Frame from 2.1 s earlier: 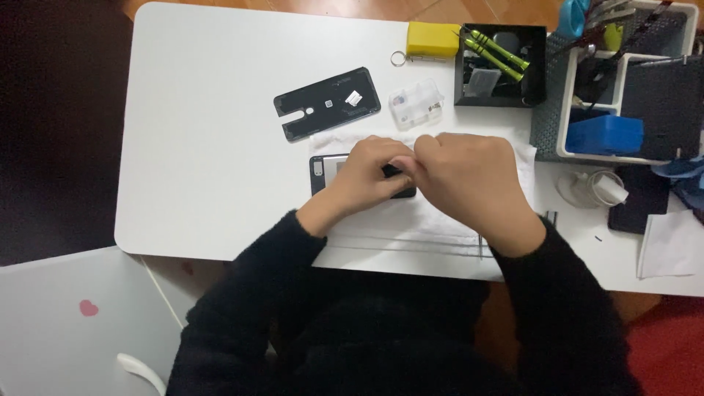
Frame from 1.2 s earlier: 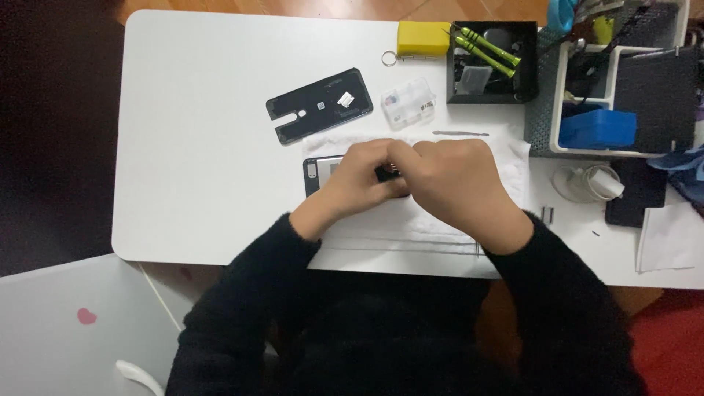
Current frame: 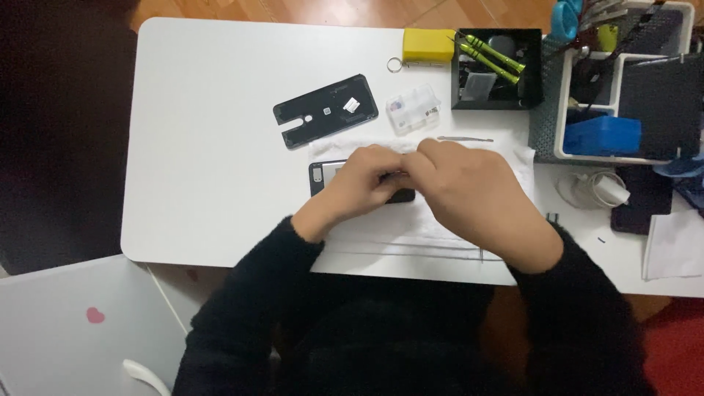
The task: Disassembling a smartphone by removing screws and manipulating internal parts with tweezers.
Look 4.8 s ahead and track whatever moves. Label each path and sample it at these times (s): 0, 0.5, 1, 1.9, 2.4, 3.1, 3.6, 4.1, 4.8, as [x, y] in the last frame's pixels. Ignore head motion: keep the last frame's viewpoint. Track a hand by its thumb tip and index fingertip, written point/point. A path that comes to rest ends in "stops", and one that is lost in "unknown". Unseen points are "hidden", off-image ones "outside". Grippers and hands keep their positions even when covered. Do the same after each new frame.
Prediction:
red precision screwdriver: hidden [428, 159] [445, 161] [444, 165] [446, 161] stops
left hand: [410, 184]/[421, 175] [403, 205]/[408, 169] [404, 204]/[403, 168] [396, 186]/[406, 165] [406, 196]/[410, 161] [407, 196]/[412, 159] [407, 200]/[410, 158] [403, 199]/[407, 163] [399, 190]/[401, 174]
right hand: [420, 169]/[431, 182] [414, 165]/[417, 164] [444, 153]/[436, 162] [441, 157]/[437, 162] [444, 153]/[438, 159] [448, 143]/[439, 160] stops

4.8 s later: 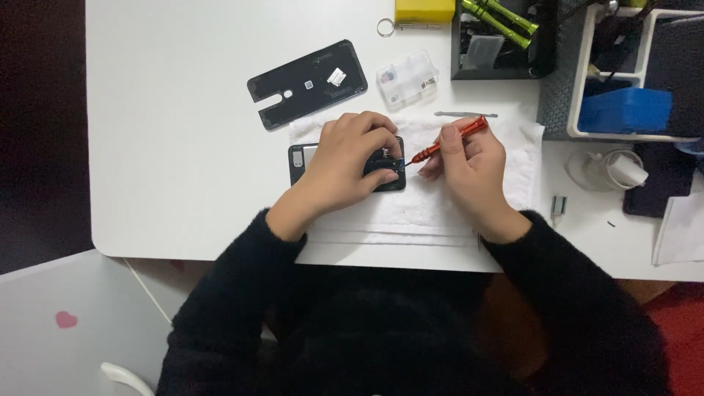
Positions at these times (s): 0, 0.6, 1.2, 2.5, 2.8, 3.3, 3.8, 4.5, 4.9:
red precision screwdriver: [447, 142] [444, 142] [417, 177] hidden hidden hidden hidden hidden hidden
left hand: [393, 177]/[395, 159] [392, 176]/[394, 158] [398, 184]/[398, 159] [407, 170]/[396, 174] [407, 171]/[408, 170] [387, 171]/[394, 176] [400, 163]/[392, 172] [406, 169]/[413, 165] [401, 173]/[399, 166]
right hand: [449, 127]/[439, 141] [444, 129]/[435, 141] [396, 171]/[402, 178] [431, 141]/[438, 166] [424, 154]/[425, 165] [387, 158]/[424, 167] [389, 159]/[436, 171] [412, 157]/[424, 164] [407, 152]/[417, 168]

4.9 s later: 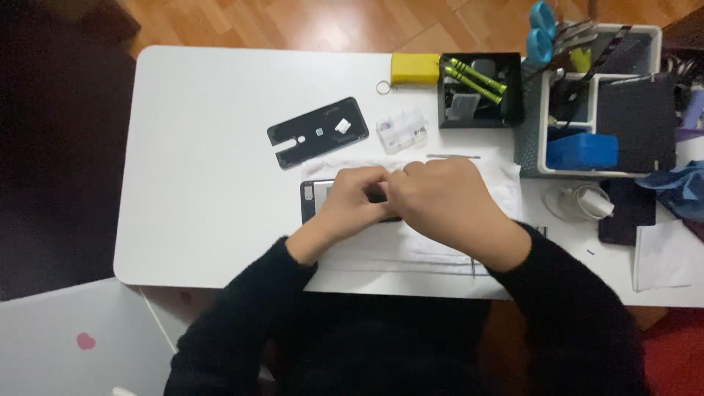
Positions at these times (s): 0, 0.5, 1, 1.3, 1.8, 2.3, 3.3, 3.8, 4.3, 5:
red precision screwdriver: hidden hidden hidden hidden [468, 188] [448, 220] stops
metal tweezers: [473, 264] [473, 264] [473, 264] [473, 264] [473, 264] [471, 212] [507, 155] [502, 162] [499, 162] [490, 166]
opened smartphone body: [351, 201] [351, 201] [351, 201] [351, 201] [351, 201] [362, 198] [381, 197] stops
left hand: [399, 203]/[397, 197] [403, 203]/[398, 194] [395, 199]/[406, 203] [401, 200]/[403, 200] [396, 226]/[391, 171] [397, 223]/[399, 169] [401, 135]/[411, 133] [415, 127]/[418, 123] [422, 124]/[422, 124] [424, 130]/[419, 130]
right hand: [404, 185]/[413, 198] [389, 182]/[391, 183] [415, 183]/[422, 193] [398, 193]/[418, 192] [485, 210]/[470, 196] [466, 217]/[480, 236] [490, 142]/[485, 149] [480, 151]/[475, 156] [479, 153]/[472, 158] [468, 157]/[467, 162]

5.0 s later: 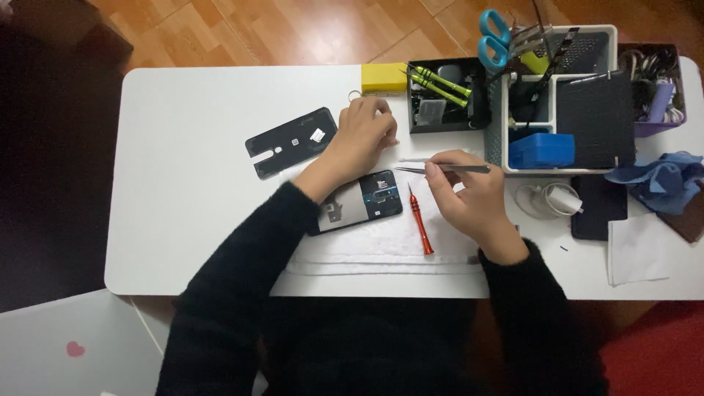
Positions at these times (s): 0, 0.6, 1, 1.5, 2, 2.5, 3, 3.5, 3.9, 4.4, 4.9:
metal tweezers: [444, 168] [465, 160] [464, 162] [462, 162] [491, 154] [484, 216] [489, 213] [478, 249] [440, 200] [410, 197] [410, 197]
left hand: [392, 135]/[387, 136] [385, 180]/[381, 179] [385, 229]/[382, 231] [405, 217]/[401, 220] [395, 229]/[402, 219] [393, 226]/[394, 221] [401, 219]/[399, 219] [398, 214]/[398, 215] [394, 204]/[396, 205] [390, 204]/[395, 207] [387, 195]/[389, 192]
right hand: [427, 160]/[428, 165] [450, 151]/[445, 158] [449, 153]/[445, 156] [445, 157]/[442, 157] [466, 152]/[455, 177] [481, 212]/[462, 219] [490, 203]/[470, 215] [497, 201]/[486, 244] [434, 205]/[444, 195] [389, 213]/[391, 202] [402, 202]/[400, 198]

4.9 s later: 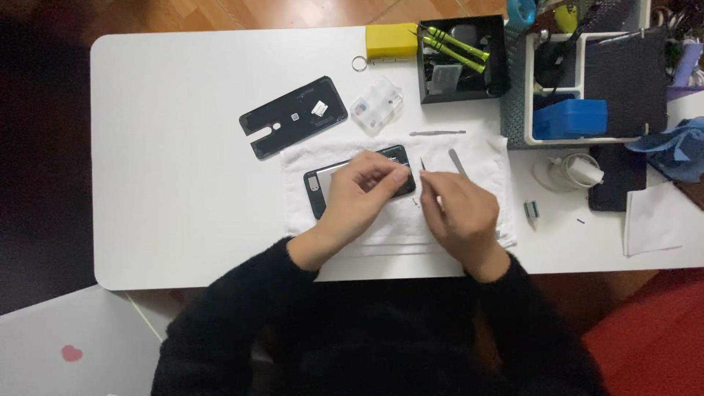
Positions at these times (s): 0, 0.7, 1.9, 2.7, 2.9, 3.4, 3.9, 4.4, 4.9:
red precision screwdriver: [428, 186] [428, 186] [446, 192] [457, 183] [466, 181] [475, 173] [463, 166] stops
left hand: [406, 173]/[406, 169] [395, 166]/[394, 161] [408, 191]/[404, 157] [407, 193]/[405, 141] stops
right hand: [421, 179]/[419, 176] [427, 191]/[420, 188] [442, 190]/[447, 199] [453, 182]/[449, 181] [467, 179]/[466, 144] [478, 163]/[449, 176] [454, 159]/[438, 172] stops

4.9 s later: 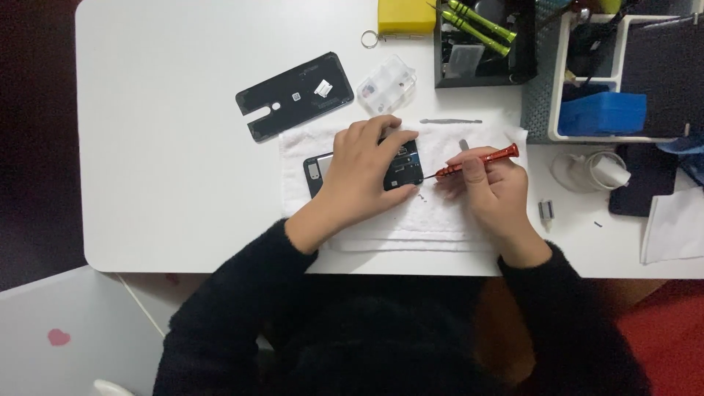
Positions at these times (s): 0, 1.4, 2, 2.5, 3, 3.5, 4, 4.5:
red precision screwdriver: [475, 162] [472, 168] [457, 181] [466, 182] [421, 171] [418, 169] [415, 171] [427, 176]
left hand: [409, 188]/[413, 135] [409, 189]/[412, 137] [412, 189]/[415, 137] [447, 191]/[458, 185] [440, 185]/[432, 183] [423, 178]/[430, 180] [422, 179]/[425, 182] [428, 188]/[440, 174]
right hand: [464, 153]/[447, 166] [460, 161]/[446, 169] [431, 175]/[434, 177] [442, 209]/[477, 159] [430, 176]/[438, 170] [423, 178]/[433, 162] [424, 176]/[430, 171] [440, 158]/[435, 141]

